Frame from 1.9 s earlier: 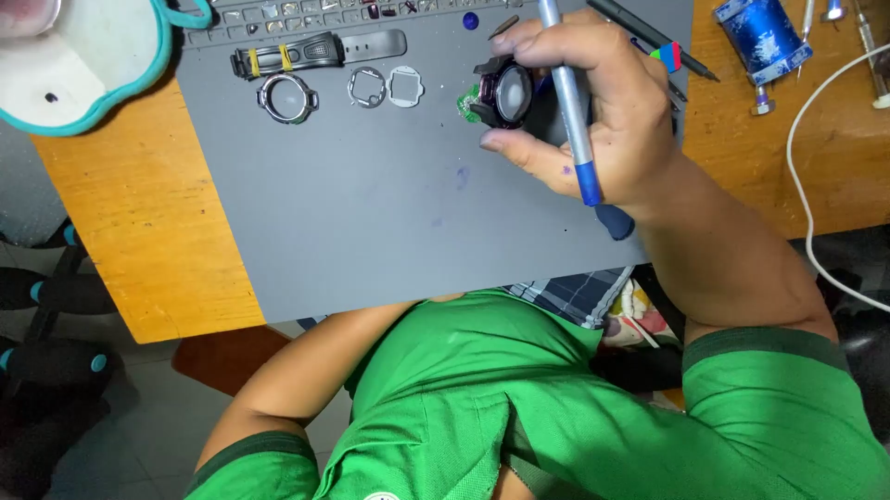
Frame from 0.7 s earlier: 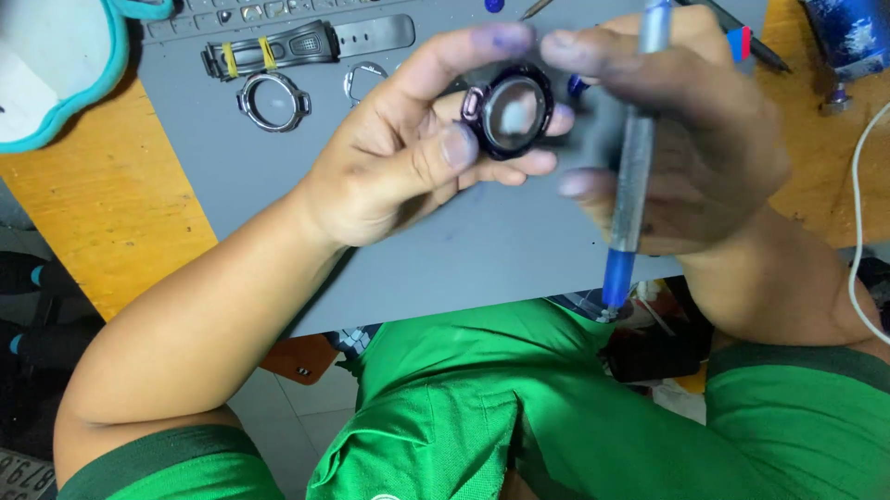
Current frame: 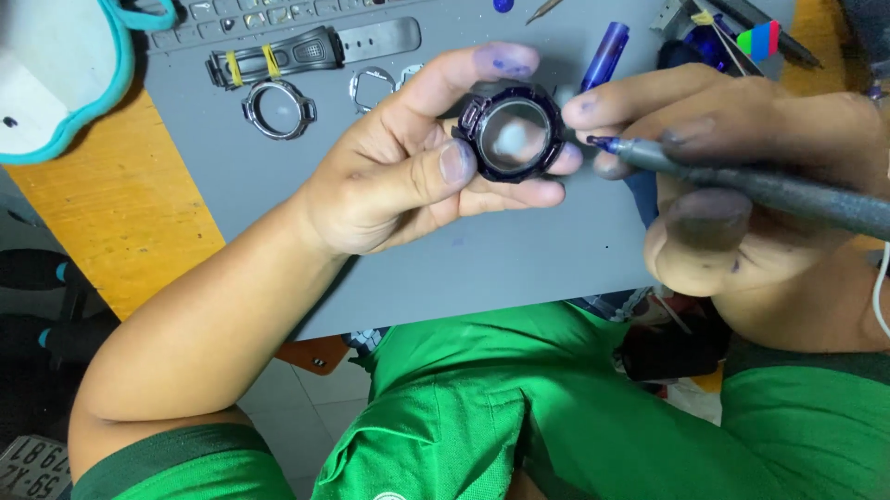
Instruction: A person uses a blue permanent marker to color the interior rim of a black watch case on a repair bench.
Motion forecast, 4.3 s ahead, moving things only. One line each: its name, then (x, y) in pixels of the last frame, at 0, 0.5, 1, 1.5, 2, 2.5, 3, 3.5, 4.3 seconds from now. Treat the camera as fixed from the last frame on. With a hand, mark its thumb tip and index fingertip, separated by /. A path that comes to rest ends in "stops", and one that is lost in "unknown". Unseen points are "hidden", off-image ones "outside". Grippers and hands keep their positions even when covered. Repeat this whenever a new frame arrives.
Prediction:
black watch case: (510, 133) (510, 123) (517, 147) (522, 158) (528, 147) (509, 152) (528, 150) (519, 157) (520, 161)
blue permanent marker: (751, 182) (744, 193) (743, 185) (730, 191) (751, 183) (733, 191) (733, 207) (709, 229) (699, 227)
left hand: (460, 162)/(527, 58) (454, 141)/(527, 50) (477, 183)/(533, 76) (498, 215)/(542, 101) (487, 182)/(539, 88) (471, 183)/(514, 78) (522, 205)/(513, 79) (511, 194)/(521, 100) (510, 193)/(528, 110)
right hand: (702, 195)/(687, 132) (661, 207)/(648, 142) (658, 186)/(656, 127) (663, 198)/(664, 131) (696, 187)/(700, 129) (657, 196)/(643, 140) (656, 211)/(671, 159) (592, 207)/(609, 167) (575, 209)/(589, 168)

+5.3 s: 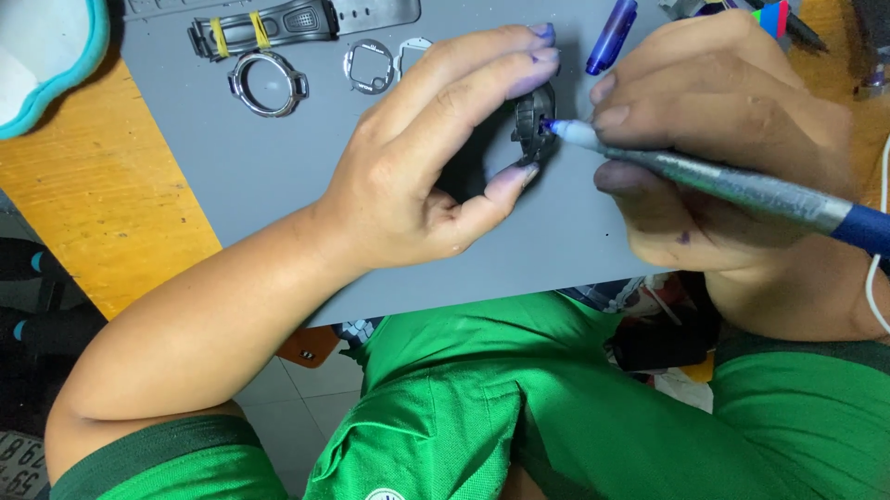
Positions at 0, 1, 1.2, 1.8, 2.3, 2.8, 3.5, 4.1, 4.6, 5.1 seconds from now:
black watch case: (534, 124) (534, 124) (527, 123) (524, 131) (522, 131) (532, 128) (543, 136) (546, 132) (545, 129) (556, 141)
blue permanent marker: (730, 182) (702, 223) (669, 221) (680, 215) (661, 222) (716, 200) (746, 125) (736, 155) (730, 157) (751, 149)
left hand: (526, 161)/(540, 63) (535, 167)/(533, 58) (538, 170)/(519, 57) (540, 180)/(512, 66) (538, 172)/(518, 67) (530, 168)/(537, 69) (532, 160)/(560, 86) (538, 163)/(554, 78) (536, 163)/(554, 78) (546, 177)/(552, 86)
right hand: (600, 159)/(610, 124) (578, 184)/(586, 134) (565, 168)/(576, 131) (563, 174)/(574, 128) (562, 165)/(572, 125) (593, 154)/(586, 119) (614, 131)/(610, 110) (617, 142)/(613, 117) (623, 145)/(623, 110) (703, 166)/(695, 121)

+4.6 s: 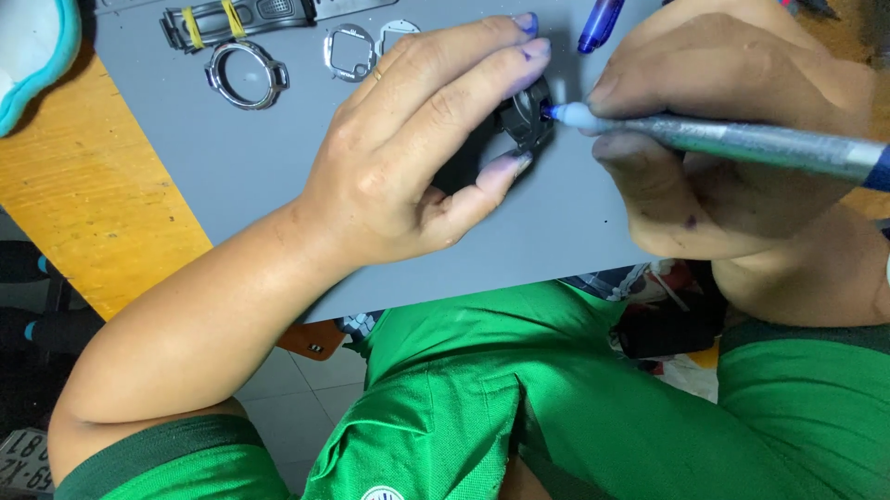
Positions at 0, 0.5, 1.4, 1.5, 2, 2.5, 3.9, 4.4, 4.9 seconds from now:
black watch case: (526, 114) (538, 127) (520, 134) (516, 131) (510, 127) (506, 123) (495, 111) (513, 111) (510, 109)
blue permanent marker: (723, 139) (745, 129) (744, 180) (732, 201) (715, 236) (659, 262) (664, 222) (712, 92) (713, 102)
left hand: (517, 151)/(533, 59) (529, 166)/(531, 67) (533, 198)/(498, 73) (529, 190)/(492, 64) (531, 178)/(486, 59) (532, 179)/(485, 59) (514, 150)/(486, 45) (519, 158)/(508, 47) (519, 161)/(494, 40)
right hand: (607, 128)/(608, 91) (692, 150)/(685, 100) (674, 185)/(691, 148) (648, 193)/(673, 163) (586, 207)/(615, 159) (562, 209)/(570, 168) (547, 157)/(557, 127) (601, 117)/(596, 97) (622, 118)/(603, 85)

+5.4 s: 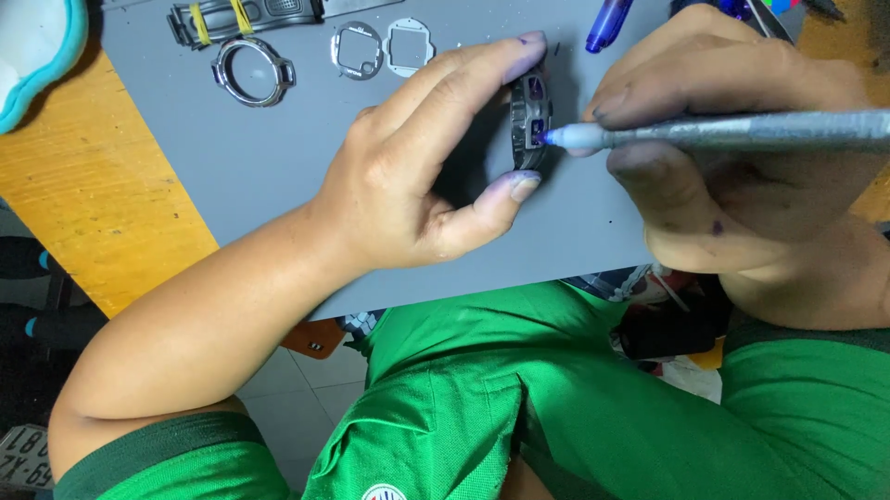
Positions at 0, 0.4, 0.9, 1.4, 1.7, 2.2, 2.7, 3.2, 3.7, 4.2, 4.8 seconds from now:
black watch case: (530, 121) (529, 122) (525, 112) (525, 115) (522, 111) (521, 113) (517, 110) (514, 109) (510, 85) (540, 129) (534, 142)
blue permanent marker: (723, 132) (721, 136) (721, 207) (724, 161) (716, 166) (712, 176) (708, 188) (708, 166) (756, 130) (718, 138) (680, 144)
left hand: (528, 174)/(522, 52) (526, 178)/(527, 55) (532, 161)/(513, 44) (532, 164)/(516, 46) (532, 161)/(511, 46) (530, 160)/(511, 47) (530, 159)/(511, 43) (531, 155)/(507, 41) (475, 149)/(486, 6) (498, 189)/(521, 37) (526, 219)/(534, 59)
right hand: (622, 149)/(614, 105) (617, 151)/(611, 114) (584, 166)/(596, 127) (598, 158)/(604, 124) (592, 161)/(599, 115) (584, 163)/(596, 118) (585, 163)/(597, 119) (588, 165)/(598, 115) (631, 149)/(686, 46) (571, 166)/(659, 68) (539, 209)/(612, 111)

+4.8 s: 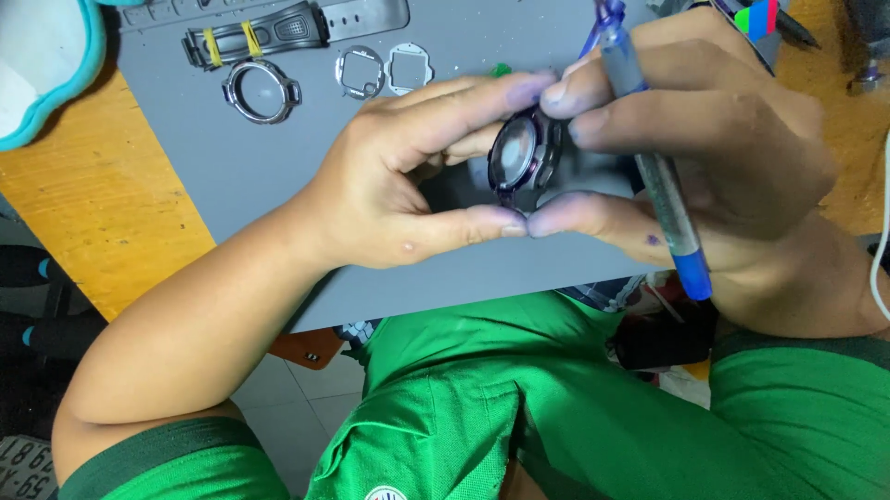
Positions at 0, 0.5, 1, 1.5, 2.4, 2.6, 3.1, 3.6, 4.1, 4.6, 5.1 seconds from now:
black watch case: (524, 157) (498, 133) (506, 139) (513, 146) (513, 135) (505, 121) (493, 118) (500, 122) (505, 133) (508, 136) (510, 148)
blue permanent marker: (654, 160) (719, 227) (694, 263) (693, 257) (695, 209) (693, 239) (651, 240) (695, 204) (696, 195) (700, 189) (696, 244)
left hand: (518, 227)/(523, 83) (508, 190)/(506, 61) (522, 202)/(512, 63) (528, 214)/(522, 80) (517, 167)/(514, 76) (515, 151)/(502, 66) (516, 137)/(476, 61) (524, 161)/(484, 64) (531, 193)/(495, 79) (526, 196)/(498, 75) (535, 212)/(503, 99)
right hand: (529, 218)/(592, 130) (627, 226)/(618, 177) (573, 232)/(583, 191) (570, 231)/(573, 190) (573, 190)/(581, 163) (563, 188)/(568, 163) (554, 184)/(560, 148) (574, 173)/(581, 136) (588, 177)/(585, 131) (599, 180)/(591, 138) (571, 197)/(574, 152)

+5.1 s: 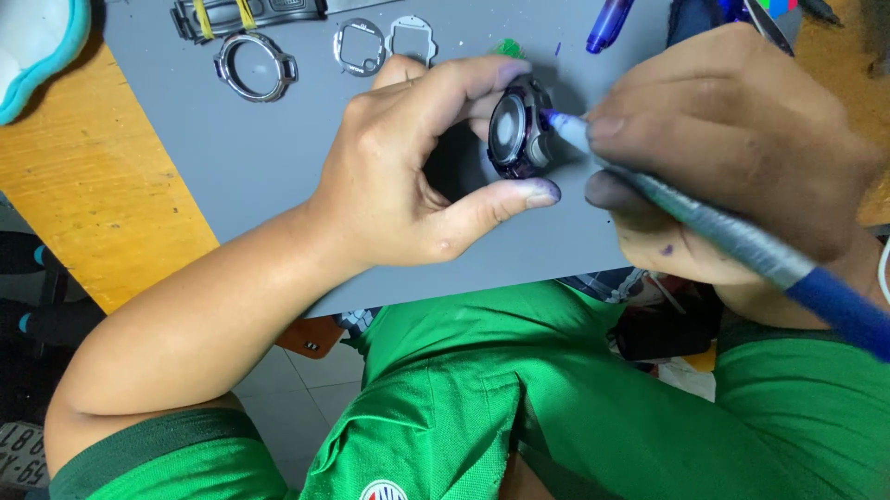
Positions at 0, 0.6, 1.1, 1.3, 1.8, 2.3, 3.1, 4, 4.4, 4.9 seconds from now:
black watch case: (520, 129) (518, 116) (514, 108) (514, 104) (515, 105) (512, 101) (515, 110) (517, 141) (538, 171) (543, 177)
blue permanent marker: (723, 232) (721, 204) (715, 176) (713, 192) (717, 141) (723, 210) (731, 198) (742, 139) (684, 133) (674, 139)
left hand: (546, 197)/(513, 76) (537, 182)/(510, 54) (523, 146)/(515, 47) (523, 131)/(516, 42) (518, 124)/(518, 48) (534, 142)/(502, 39) (533, 144)/(507, 44) (529, 184)/(516, 69) (526, 211)/(550, 96) (532, 222)/(552, 99)
right hand: (587, 181)/(592, 132) (600, 187)/(601, 139) (601, 177)/(599, 131) (582, 182)/(588, 136) (593, 139)/(596, 121) (591, 198)/(600, 139) (611, 180)/(619, 144) (676, 102)/(704, 31) (598, 184)/(632, 45) (591, 186)/(634, 56)

